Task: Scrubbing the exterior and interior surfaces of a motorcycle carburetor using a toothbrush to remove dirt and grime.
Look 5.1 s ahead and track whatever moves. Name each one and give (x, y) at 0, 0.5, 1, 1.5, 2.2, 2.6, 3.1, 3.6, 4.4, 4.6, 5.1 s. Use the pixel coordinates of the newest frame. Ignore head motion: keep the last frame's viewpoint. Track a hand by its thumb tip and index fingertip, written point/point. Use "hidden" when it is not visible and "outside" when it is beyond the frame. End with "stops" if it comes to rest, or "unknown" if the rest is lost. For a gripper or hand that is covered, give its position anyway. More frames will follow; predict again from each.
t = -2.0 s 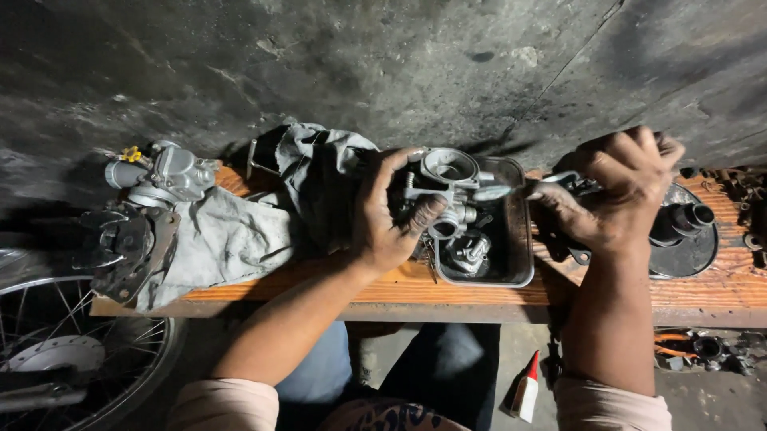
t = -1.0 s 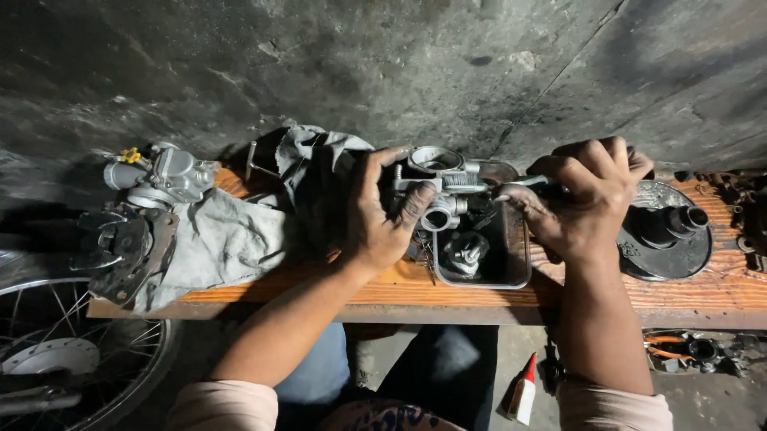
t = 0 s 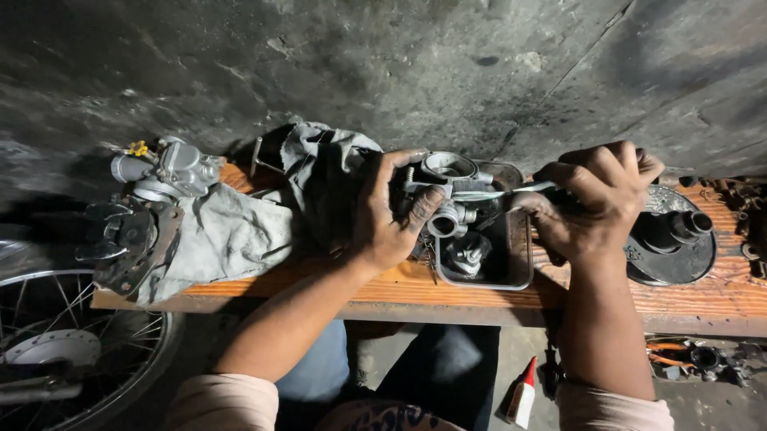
green and white toothbrush: (520, 189) (523, 197) (524, 194) (505, 209) (538, 192) (514, 193) (522, 194) (526, 193) (534, 192) (537, 189) (565, 181)
right hand: (512, 204)/(542, 176) (517, 203)/(546, 200) (518, 197)/(548, 197) (484, 215)/(513, 203) (549, 197)/(591, 201) (516, 204)/(550, 200) (517, 206)/(548, 182) (520, 202)/(554, 185) (543, 201)/(557, 185) (552, 206)/(572, 194) (598, 220)/(624, 197)

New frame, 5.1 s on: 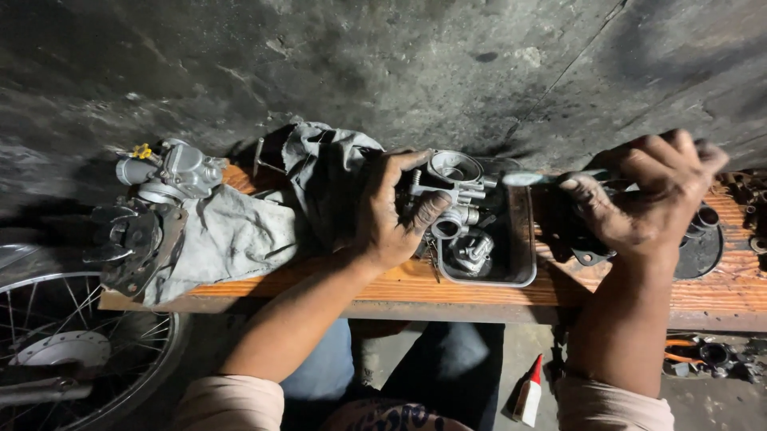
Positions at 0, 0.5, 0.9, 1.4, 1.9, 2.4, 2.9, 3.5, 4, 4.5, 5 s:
silver carburetor body: (449, 193) (454, 199) (454, 202) (450, 203) (448, 204) (468, 224) (468, 218) (437, 186) (435, 185) (437, 192) (420, 180)
green and white toothbrush: (568, 177) (568, 178) (558, 180) (554, 188) (567, 167) (550, 171) (546, 196) (541, 176) (515, 208) (563, 176) (529, 202)
left hand: (444, 198)/(428, 158) (441, 211)/(428, 163) (442, 217)/(431, 163) (435, 217)/(426, 166) (430, 220)/(423, 160) (469, 267)/(452, 188) (471, 256)/(448, 183) (408, 188)/(409, 141) (395, 189)/(401, 139) (392, 184)/(396, 176) (363, 182)/(382, 172)
right hand: (601, 216)/(628, 192) (566, 173)/(590, 182) (549, 173)/(568, 184) (546, 179)/(562, 193) (568, 165)/(582, 181) (538, 187)/(542, 194) (512, 202)/(508, 178) (550, 175)/(564, 179) (535, 217)/(534, 214) (561, 178)/(586, 199) (527, 210)/(542, 200)

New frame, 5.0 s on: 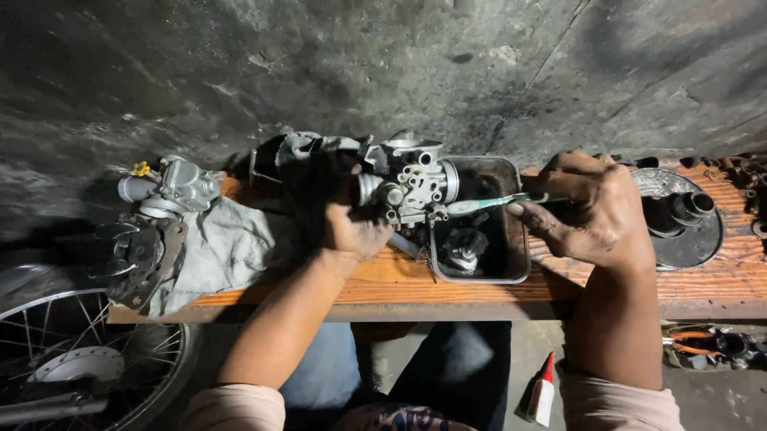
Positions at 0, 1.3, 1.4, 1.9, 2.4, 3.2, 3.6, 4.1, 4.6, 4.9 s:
silver carburetor body: (409, 182) (420, 191) (422, 191) (404, 175) (436, 177) (458, 195) (455, 221) (419, 181) (428, 182) (429, 179)
green and white toothbrush: (515, 198) (511, 197) (514, 196) (531, 172) (491, 200) (544, 182) (530, 187) (522, 181) (499, 211) (550, 180)
left hand: (353, 187)/(372, 176) (368, 177)/(381, 167) (373, 180)/(382, 185) (356, 182)/(384, 169) (384, 177)/(412, 175) (436, 233)/(412, 170) (447, 275)/(435, 172) (444, 223)/(381, 150) (456, 218)/(396, 151) (451, 213)/(402, 151)
right hand: (513, 205)/(528, 195) (511, 206)/(533, 199) (512, 204)/(527, 194) (527, 175)/(533, 177) (474, 211)/(481, 167) (500, 188)/(478, 166) (503, 195)/(476, 180) (547, 183)/(555, 181) (499, 214)/(513, 208) (563, 186)/(570, 184)

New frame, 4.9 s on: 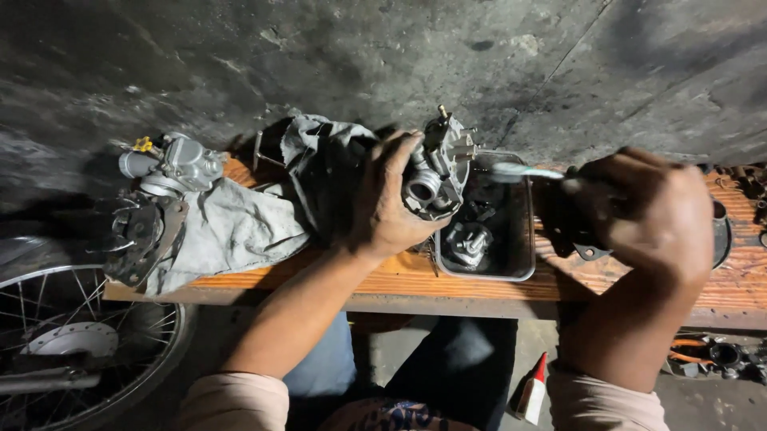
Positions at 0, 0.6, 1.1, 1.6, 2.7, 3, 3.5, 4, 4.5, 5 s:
silver carburetor body: (437, 169) (450, 178) (448, 167) (434, 158) (441, 170) stops
green and white toothbrush: (561, 176) (518, 188) (547, 191) (514, 189) (525, 178) (539, 182) (530, 177) (532, 171) (541, 163) (534, 178)
left hand: (457, 205)/(412, 138) (466, 213)/(432, 145) (465, 215)/(423, 139) (461, 196)/(407, 129) (461, 212)/(418, 129) (461, 211)/(408, 130) (460, 193)/(427, 135) (468, 200)/(433, 138) (463, 201)/(427, 135) (461, 202)/(425, 135)
right hand: (574, 183)/(581, 181) (524, 198)/(525, 175) (551, 200)/(552, 180) (517, 198)/(517, 174) (530, 187)/(540, 166) (543, 197)/(553, 171) (537, 183)/(540, 169) (542, 179)/(546, 163) (546, 179)/(557, 151) (531, 178)/(552, 197)

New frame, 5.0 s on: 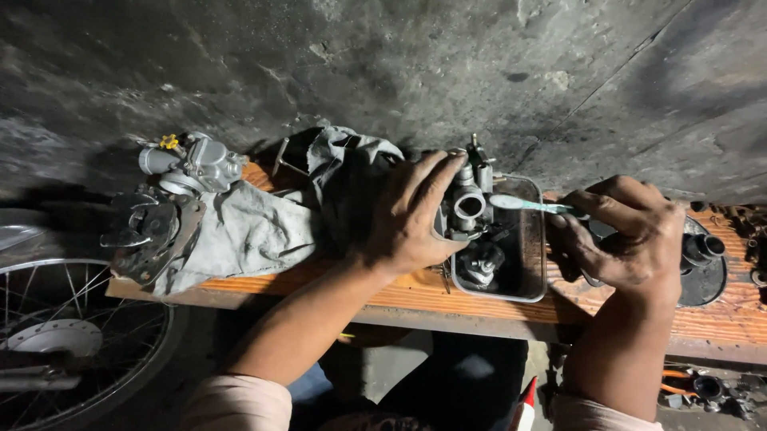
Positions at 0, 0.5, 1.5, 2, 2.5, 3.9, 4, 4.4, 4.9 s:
silver carburetor body: (470, 194) (468, 195) (463, 190) (456, 188) (455, 186) (456, 184) (456, 184) (464, 187) (469, 188)
green and white toothbrush: (558, 208) (528, 222) (522, 227) (545, 207) (557, 214) (536, 207) (552, 197) (577, 188) (521, 223)
left hand: (482, 226)/(457, 159) (472, 231)/(455, 158) (484, 219)/(451, 153) (463, 228)/(440, 149) (473, 219)/(439, 145) (454, 227)/(430, 143) (452, 229)/(436, 144) (461, 237)/(439, 150) (470, 238)/(439, 149)
right hand: (555, 208)/(576, 228) (533, 227)/(546, 215) (532, 236)/(528, 218) (570, 205)/(557, 199) (572, 225)/(567, 200) (552, 217)/(565, 213) (568, 215)/(560, 194) (581, 187)/(586, 198) (520, 222)/(524, 225)

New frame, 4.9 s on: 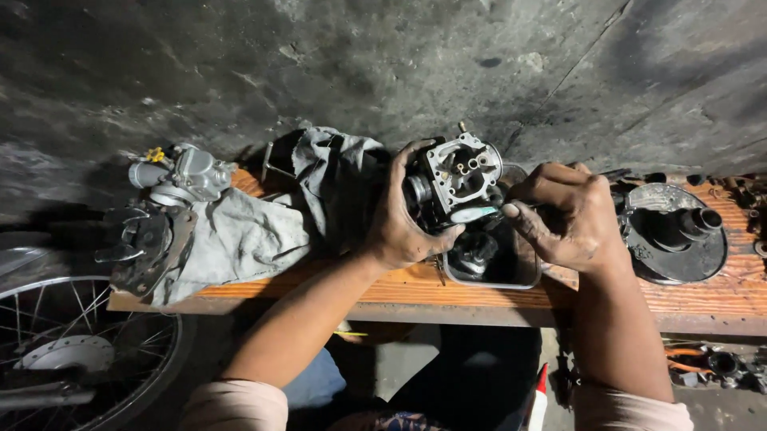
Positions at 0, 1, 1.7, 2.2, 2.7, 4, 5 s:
silver carburetor body: (455, 177) (450, 172) (437, 160) (434, 159) (432, 162) (427, 158) (414, 149)
green and white toothbrush: (511, 208) (515, 202) (521, 193) (534, 189) (526, 191) (513, 211) (533, 190)
left hand: (460, 227)/(422, 141) (459, 219)/(412, 141) (448, 216)/(384, 144) (444, 204)/(410, 130) (440, 199)/(425, 145) (421, 160)/(422, 168) (433, 189)/(404, 132)
right hand: (509, 207)/(514, 211) (514, 197)/(564, 225) (520, 190)/(530, 200) (531, 192)/(538, 185) (521, 196)/(527, 185) (517, 241)/(540, 223) (527, 189)/(541, 194)

